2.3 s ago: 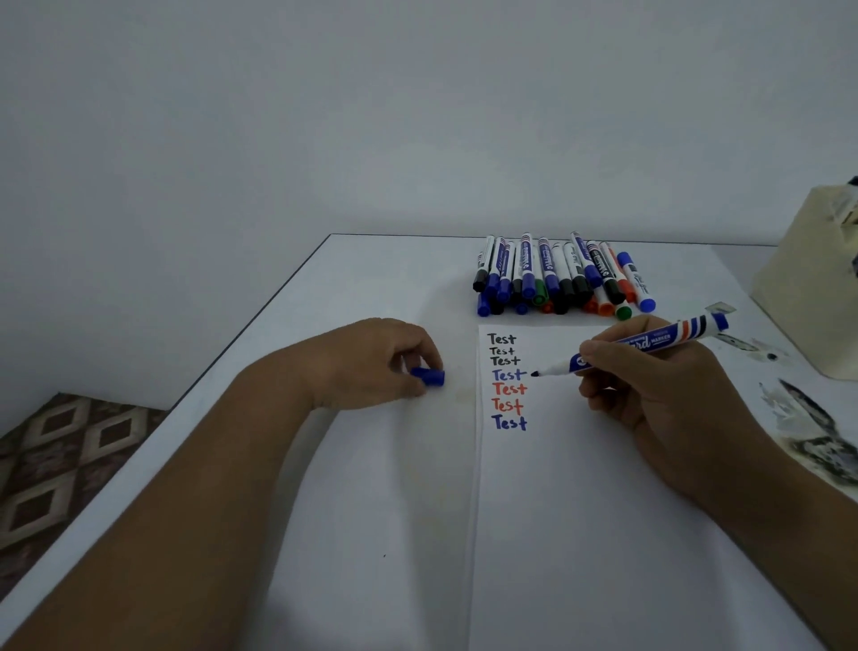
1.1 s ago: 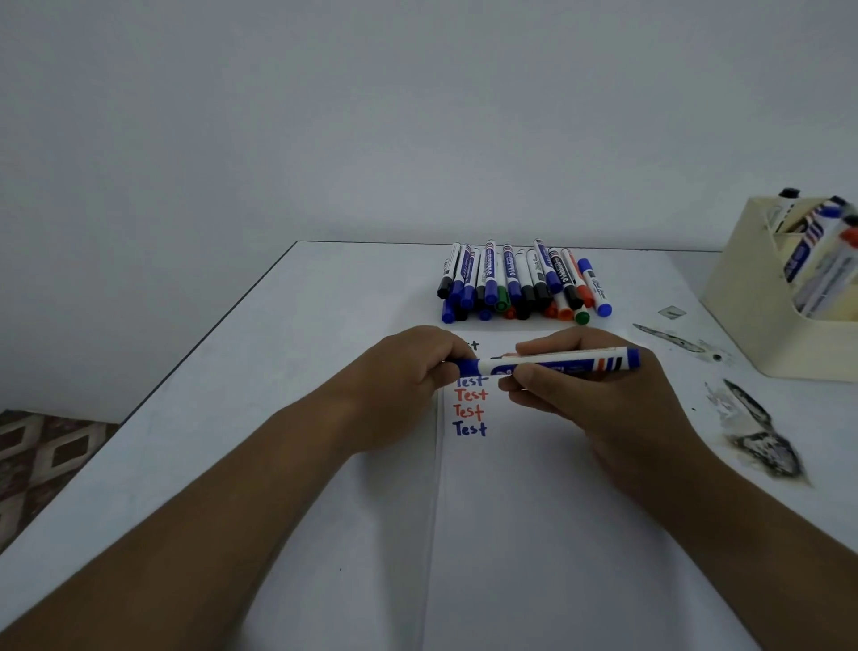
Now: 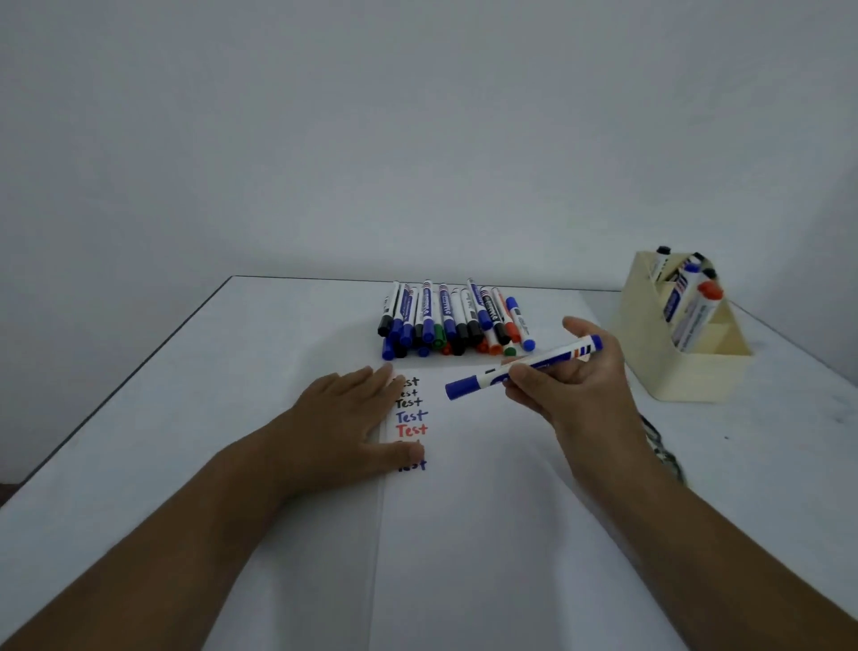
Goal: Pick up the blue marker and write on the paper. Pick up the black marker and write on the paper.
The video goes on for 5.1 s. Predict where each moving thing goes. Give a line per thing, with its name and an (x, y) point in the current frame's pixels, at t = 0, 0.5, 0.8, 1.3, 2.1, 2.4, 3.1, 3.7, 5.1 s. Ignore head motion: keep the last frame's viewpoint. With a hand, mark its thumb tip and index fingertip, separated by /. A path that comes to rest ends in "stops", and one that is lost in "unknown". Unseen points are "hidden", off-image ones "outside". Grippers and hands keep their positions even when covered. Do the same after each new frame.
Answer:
blue marker with striped end: (526, 366) (683, 184) (719, 215) (688, 284) (732, 298) stops
black whiteboard marker: (389, 309) (389, 309) (389, 309) (389, 309) (389, 309) (389, 309) (400, 307) (387, 283) (476, 370)
blue marker cap: (463, 388) (629, 242) (687, 269) hidden hidden hidden hidden hidden hidden
black marker cap: (385, 326) (385, 326) (385, 326) (385, 326) (385, 326) (385, 326) (389, 325) (368, 319) hidden
left hand: (420, 451)/(404, 373) (399, 428)/(409, 369) (401, 427)/(406, 375) (398, 431)/(407, 371) (415, 419)/(408, 368) (411, 419)/(403, 367) (391, 311)/(384, 303) (367, 312)/(355, 287) (448, 389)/(447, 372)
right hand: (517, 370)/(556, 324) (693, 173)/(728, 91) (733, 196)/(742, 127) (692, 257)/(670, 253) (455, 368)/(447, 354) (473, 377)/(467, 363) (466, 377)/(465, 367) (467, 373)/(471, 355) (480, 358)/(467, 362)

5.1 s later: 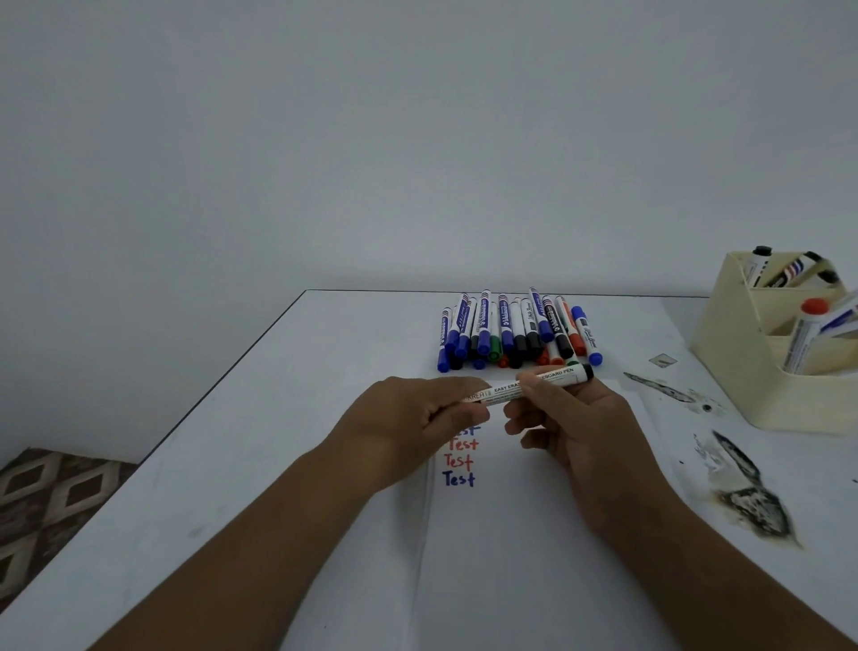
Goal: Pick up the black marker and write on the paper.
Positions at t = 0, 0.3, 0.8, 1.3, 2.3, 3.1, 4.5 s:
black whiteboard marker: (523, 388) (551, 385) (537, 398) (502, 435) (501, 442) (500, 448) (516, 433)
left hand: (492, 407)/(494, 388) (428, 417)/(433, 380) (401, 410)/(437, 372) (449, 435)/(454, 385) (453, 439)/(451, 386) (452, 439)/(449, 385) (449, 426)/(448, 385)
right hand: (527, 375)/(515, 379) (556, 360)/(547, 371) (543, 372)/(534, 378) (463, 456)/(471, 445) (459, 453)/(471, 452) (459, 464)/(476, 464) (477, 448)/(491, 447)

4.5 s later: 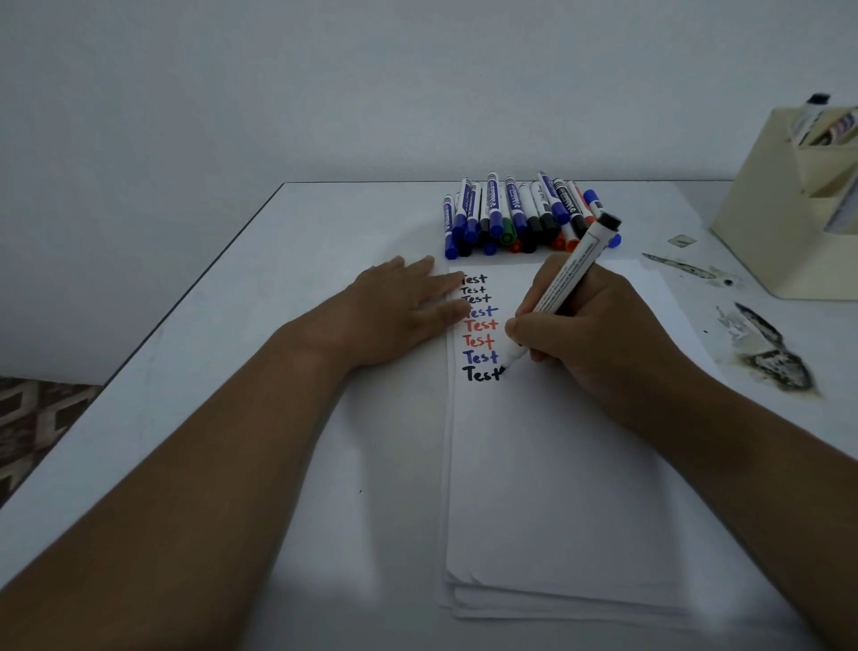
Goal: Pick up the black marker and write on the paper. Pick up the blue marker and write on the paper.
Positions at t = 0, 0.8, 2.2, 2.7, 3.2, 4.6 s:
black whiteboard marker: (562, 289) (582, 259) (578, 255) (641, 185) outside (842, 106)
black marker cap: hidden (454, 294) (496, 264) (558, 230) (816, 116) hidden
left hand: (469, 305)/(460, 269) (471, 314)/(486, 206) (493, 328)/(466, 236) (491, 316)/(465, 261) (482, 305)/(456, 251) (487, 300)/(458, 253)
right hand: (503, 321)/(521, 317) (551, 266)/(552, 254) (552, 256)/(557, 242) (648, 179)/(708, 111) outside (557, 242)/(550, 221)

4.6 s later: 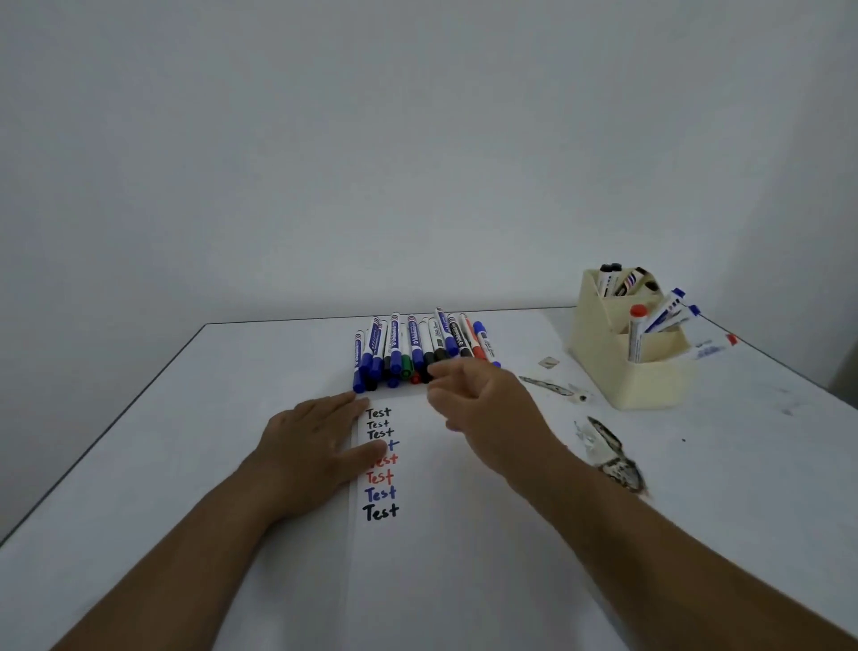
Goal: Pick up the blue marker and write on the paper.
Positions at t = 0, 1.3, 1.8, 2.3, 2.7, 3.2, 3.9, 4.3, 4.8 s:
blue whiteboard marker: (358, 361) (358, 355) (350, 361) (324, 358) (466, 387) (484, 389) (456, 418) (425, 447) (410, 469)
blue marker cap: (358, 383) (351, 373) (339, 380) (302, 378) (406, 398) (366, 417) (311, 444) (329, 461) (326, 465)
left hand: (381, 442)/(363, 390) (356, 379)/(346, 369) (342, 384)/(339, 378) (299, 381)/(303, 371) (391, 400)/(408, 380) (448, 407)/(449, 407) (332, 431)/(360, 409) (356, 450)/(374, 422) (375, 478)/(378, 425)
right hand: (433, 389)/(428, 369) (439, 412)/(437, 397) (439, 413)/(437, 399) (439, 410)/(436, 396) (469, 360)/(456, 367) (474, 368)/(470, 401) (458, 380)/(439, 414) (392, 496)/(394, 452) (374, 506)/(384, 492)

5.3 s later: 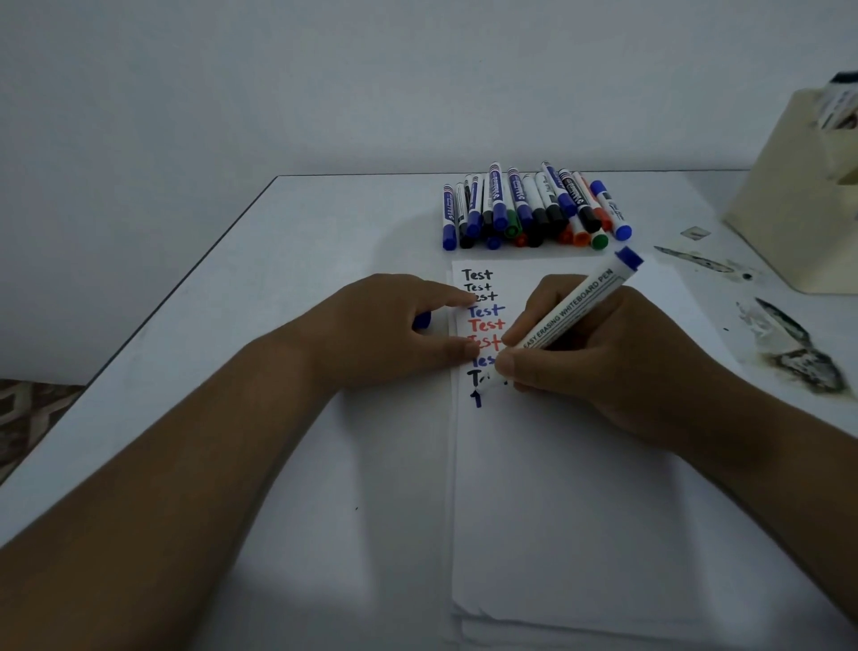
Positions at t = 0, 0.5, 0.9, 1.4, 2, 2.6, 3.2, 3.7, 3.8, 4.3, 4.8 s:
blue whiteboard marker: (563, 318) (571, 313) (571, 313) (578, 308) (582, 304) (588, 298) (582, 307) (594, 287) (602, 278) (621, 262) (606, 256)
blue marker cap: (421, 321) (420, 320) (421, 320) (420, 321) (420, 320) (417, 322) (418, 325) (418, 322) (416, 316) (411, 316) (447, 286)
left hand: (483, 339)/(483, 283) (481, 340)/(479, 283) (481, 339)/(480, 285) (483, 340)/(478, 284) (480, 341)/(478, 285) (468, 335)/(453, 277) (469, 342)/(456, 279) (472, 343)/(456, 277) (472, 344)/(453, 273) (420, 331)/(432, 287) (439, 286)/(459, 273)
right hand: (493, 362)/(505, 343) (500, 357)/(518, 347) (499, 355)/(517, 346) (509, 349)/(531, 348) (511, 343)/(536, 346) (519, 335)/(545, 334) (512, 346)/(537, 348) (525, 323)/(544, 327) (536, 306)/(548, 309) (556, 281)/(566, 270) (582, 270)/(560, 251)

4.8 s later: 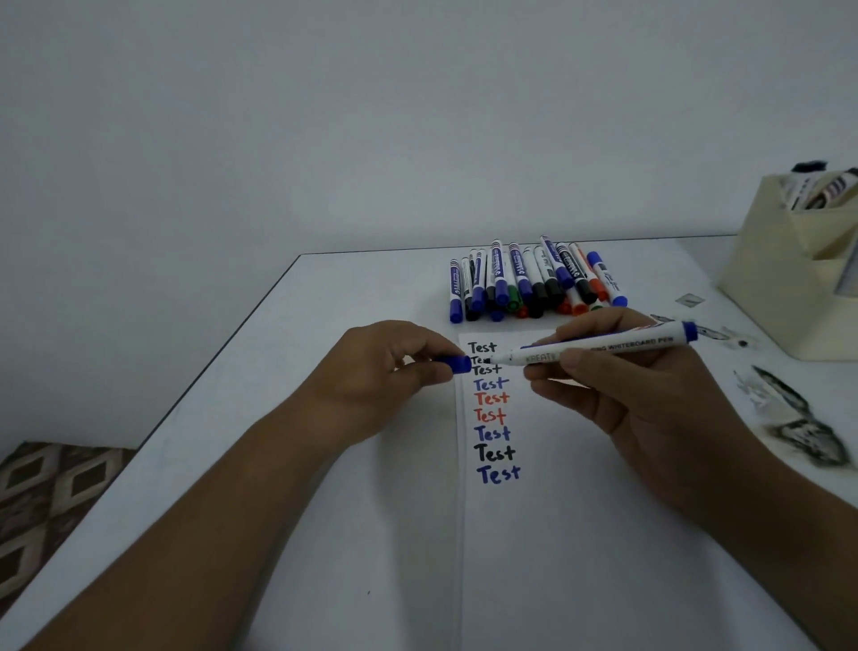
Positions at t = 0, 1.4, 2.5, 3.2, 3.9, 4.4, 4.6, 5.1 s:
blue whiteboard marker: (590, 346) (604, 327) outside outside stops
blue whiteboard marker: (454, 291) (454, 291) (454, 291) (454, 291) (457, 290) (419, 286) (472, 247) (603, 323)
blue marker cap: (453, 364) (535, 364) hidden hidden hidden hidden hidden hidden
blue marker cap: (456, 311) (456, 311) (456, 311) (456, 311) (456, 311) (395, 303) (439, 281) (479, 295)
left hand: (445, 364)/(463, 352) (506, 398)/(476, 334) (508, 393)/(476, 332) (514, 390)/(480, 329) (468, 319)/(461, 300) (396, 302)/(387, 279) (441, 282)/(446, 246) (569, 323)/(558, 331)
right hand: (570, 360)/(552, 336) (593, 326)/(669, 253) outside (684, 213)/(667, 174) (586, 337)/(584, 324) (584, 336)/(584, 317) (599, 308)/(606, 285) (657, 290)/(619, 309)

